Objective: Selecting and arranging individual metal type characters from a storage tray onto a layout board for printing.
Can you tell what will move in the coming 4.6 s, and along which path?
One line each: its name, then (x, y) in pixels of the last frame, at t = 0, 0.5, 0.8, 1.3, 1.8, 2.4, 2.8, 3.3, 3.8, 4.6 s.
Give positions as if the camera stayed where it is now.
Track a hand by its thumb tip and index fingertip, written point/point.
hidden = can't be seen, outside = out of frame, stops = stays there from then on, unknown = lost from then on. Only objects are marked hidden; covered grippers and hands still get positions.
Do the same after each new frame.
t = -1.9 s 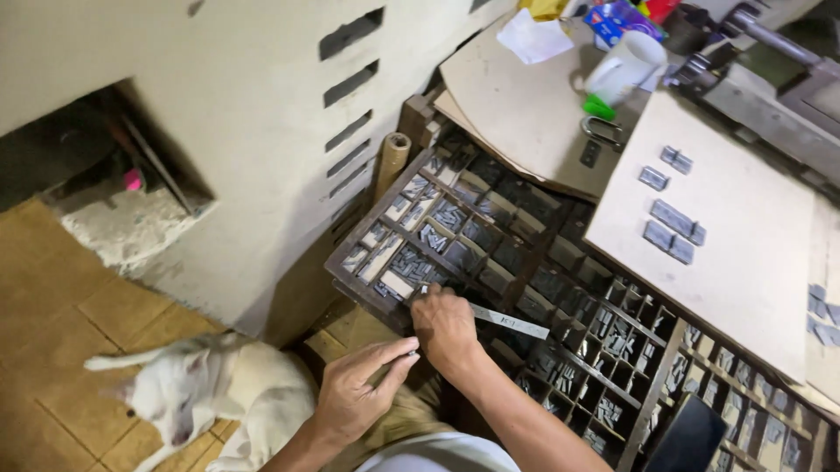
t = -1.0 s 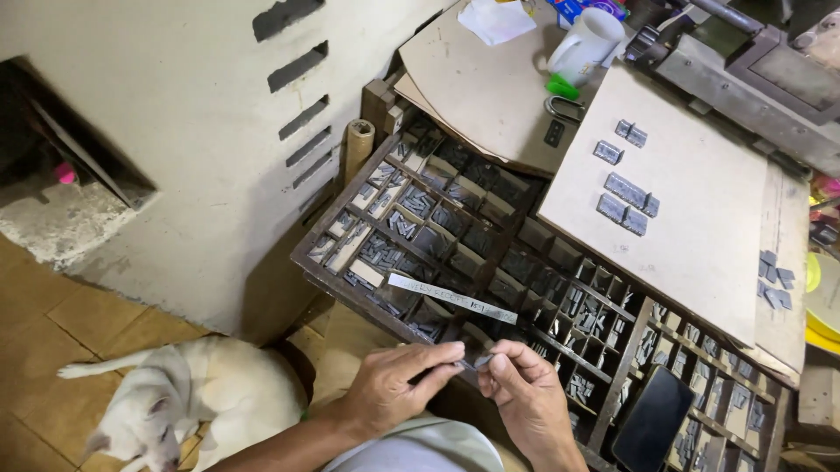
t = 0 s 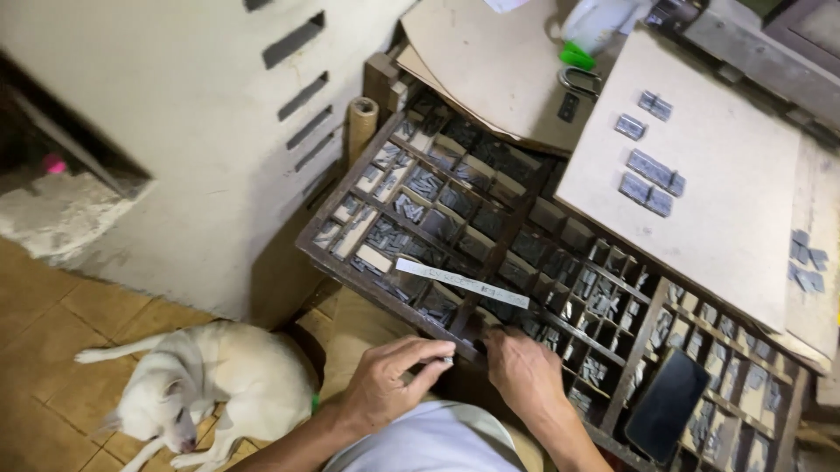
small row of metal type pieces: (448, 359) (452, 362) (463, 367) (472, 370) (444, 333) (410, 319) (414, 323) (423, 326) (461, 357) (461, 363)
left hand: (451, 366)/(453, 349) (453, 374)/(459, 361) (462, 380)/(468, 366) (474, 381)/(478, 355) (444, 343)/(451, 323) (419, 328)/(414, 299) (423, 334)/(417, 304) (427, 342)/(430, 326) (460, 362)/(469, 342) (464, 371)/(468, 349)
right hand: (501, 344)/(489, 343) (504, 362)/(499, 361) (511, 370)/(507, 354) (514, 378)/(507, 366) (464, 325)/(452, 333) (453, 234)/(449, 242) (464, 235)/(462, 246) (479, 283)/(468, 291) (489, 366)/(490, 333) (503, 368)/(505, 347)

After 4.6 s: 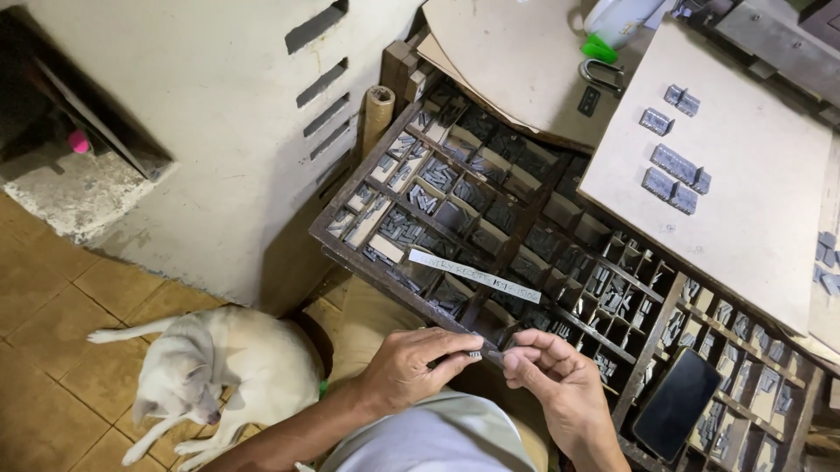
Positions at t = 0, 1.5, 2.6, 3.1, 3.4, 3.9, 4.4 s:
small row of metal type pieces: (474, 354) (479, 366) (457, 349) (461, 349) (459, 350) (464, 360) (498, 358)
left hand: (476, 362)/(481, 340) (479, 364)/(489, 351) (468, 355)/(471, 342) (468, 359)/(470, 338) (463, 358)/(467, 339) (468, 369)/(471, 349) (497, 368)/(506, 355)
right hand: (514, 360)/(515, 339) (494, 362)/(479, 357) (544, 346)/(540, 344) (538, 344)/(536, 344) (536, 343)/(531, 344) (622, 339)/(610, 319) (621, 325)/(612, 329)

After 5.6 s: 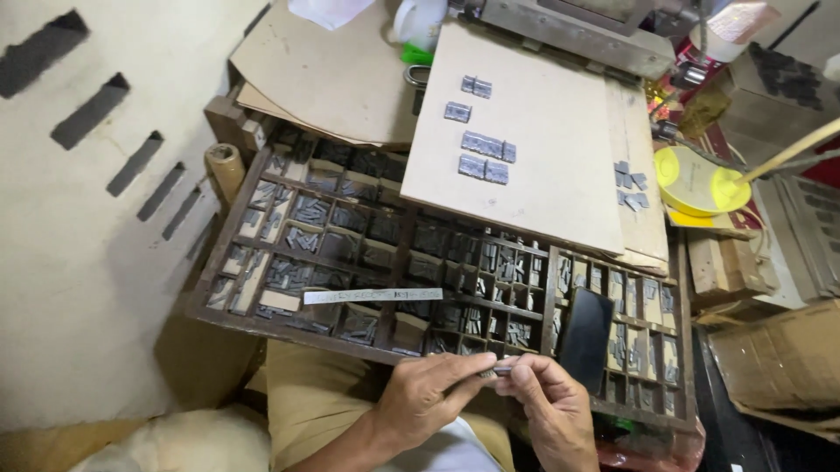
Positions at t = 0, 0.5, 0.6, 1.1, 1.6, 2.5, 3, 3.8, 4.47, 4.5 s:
small row of metal type pieces: (497, 371) (441, 370) hidden hidden hidden (465, 389) (471, 392) (467, 383) (469, 390) (469, 390)
left hand: (488, 378)/(492, 356) (428, 380)/(440, 358) (410, 384)/(422, 362) (369, 378)/(371, 365) (367, 370)/(364, 360) (473, 397)/(470, 369) (477, 398)/(479, 369) (469, 389)/(472, 365) (475, 400)/(475, 370) (475, 400)/(475, 370)
right hand: (518, 368)/(507, 368) (473, 345)/(465, 340) (456, 300)/(455, 294) (363, 191)/(368, 185) (365, 209)/(365, 209) (486, 388)/(479, 378) (478, 395)/(463, 382) (484, 398)/(473, 387) (481, 403)/(473, 396) (481, 404)/(473, 395)

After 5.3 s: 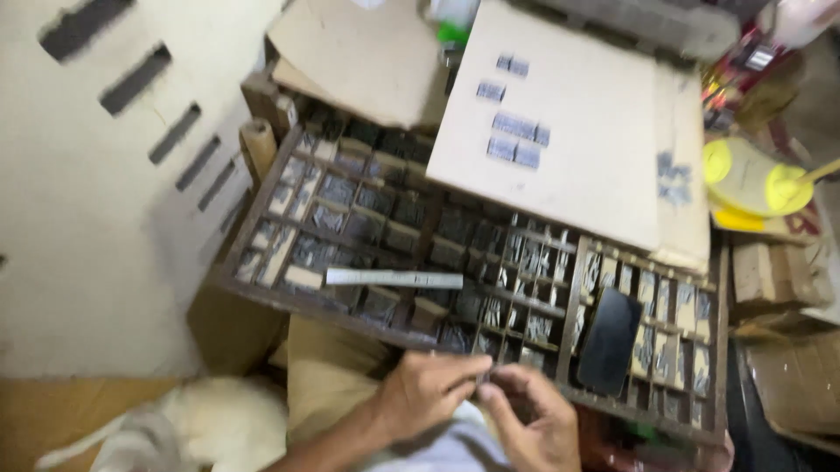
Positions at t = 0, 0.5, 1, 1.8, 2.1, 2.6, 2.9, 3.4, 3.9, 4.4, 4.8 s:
small row of metal type pieces: (482, 378) (543, 263) (614, 128) (543, 105) (513, 103) (516, 104) stops
short metal type block: (490, 92) (490, 92) (490, 92) (490, 92) (492, 100) (493, 98) (509, 100) (510, 100) (498, 104) stops
flat metal spacer: hidden hidden hidden hidden hidden hidden hidden hidden hidden (688, 161) (627, 155)

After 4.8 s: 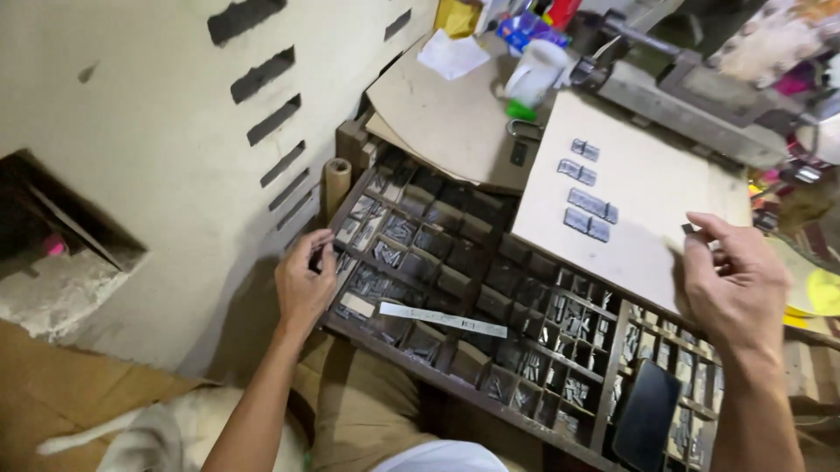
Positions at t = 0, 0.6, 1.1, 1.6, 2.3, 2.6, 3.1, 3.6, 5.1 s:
flat metal spacer: (688, 229) (688, 240) (669, 241) stops
left hand: (328, 251)/(331, 232) (332, 254)/(335, 238) (493, 156)/(523, 150) (537, 154)/(560, 151) (522, 153)/(544, 162) (555, 168)/(569, 155) (558, 169)/(571, 155) (563, 167)/(574, 154) (556, 135)/(571, 135)
right hand: (695, 243)/(690, 218) (696, 246)/(689, 230) (645, 186)/(639, 161) (607, 161)/(598, 146) (616, 167)/(608, 151) (610, 191)/(604, 161) (584, 187)/(578, 155) (583, 183)/(580, 155) (595, 164)/(594, 131)

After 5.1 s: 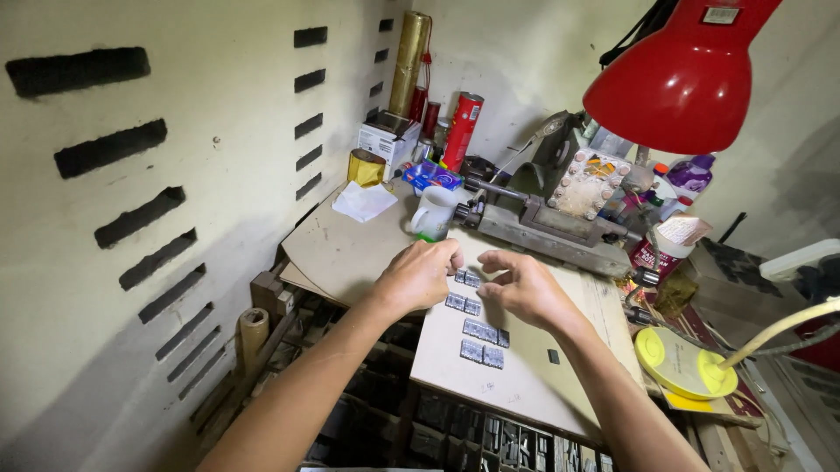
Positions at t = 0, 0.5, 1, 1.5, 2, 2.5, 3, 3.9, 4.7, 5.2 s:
small metal type block with divider: (469, 279) (508, 303) (506, 310) (510, 317) (510, 317) (510, 317) (510, 317) (510, 317) hidden hidden
long metal type block: (486, 332) (486, 332) (486, 332) (486, 332) (486, 332) (486, 332) (486, 332) (471, 346) stops
medium metal type block with divider: (482, 354) (482, 354) (482, 354) (482, 354) (466, 380) (469, 379) (471, 371) stops
left hand: (440, 275)/(453, 274) (484, 304)/(502, 293) (478, 304)/(498, 298) (439, 347)/(457, 330) (422, 394)/(449, 365) (451, 389)/(453, 365) (459, 371)/(454, 375) (422, 358)/(439, 359) (431, 317)/(447, 292) (441, 310)/(458, 280)
right hand: (481, 293)/(476, 265) (517, 313)/(509, 287) (515, 323)/(507, 292) (516, 369)/(509, 343) (499, 397)/(487, 374) (467, 396)/(471, 371) (488, 383)/(483, 362) (500, 363)/(479, 338) (509, 324)/(518, 329) (483, 319)/(478, 292)

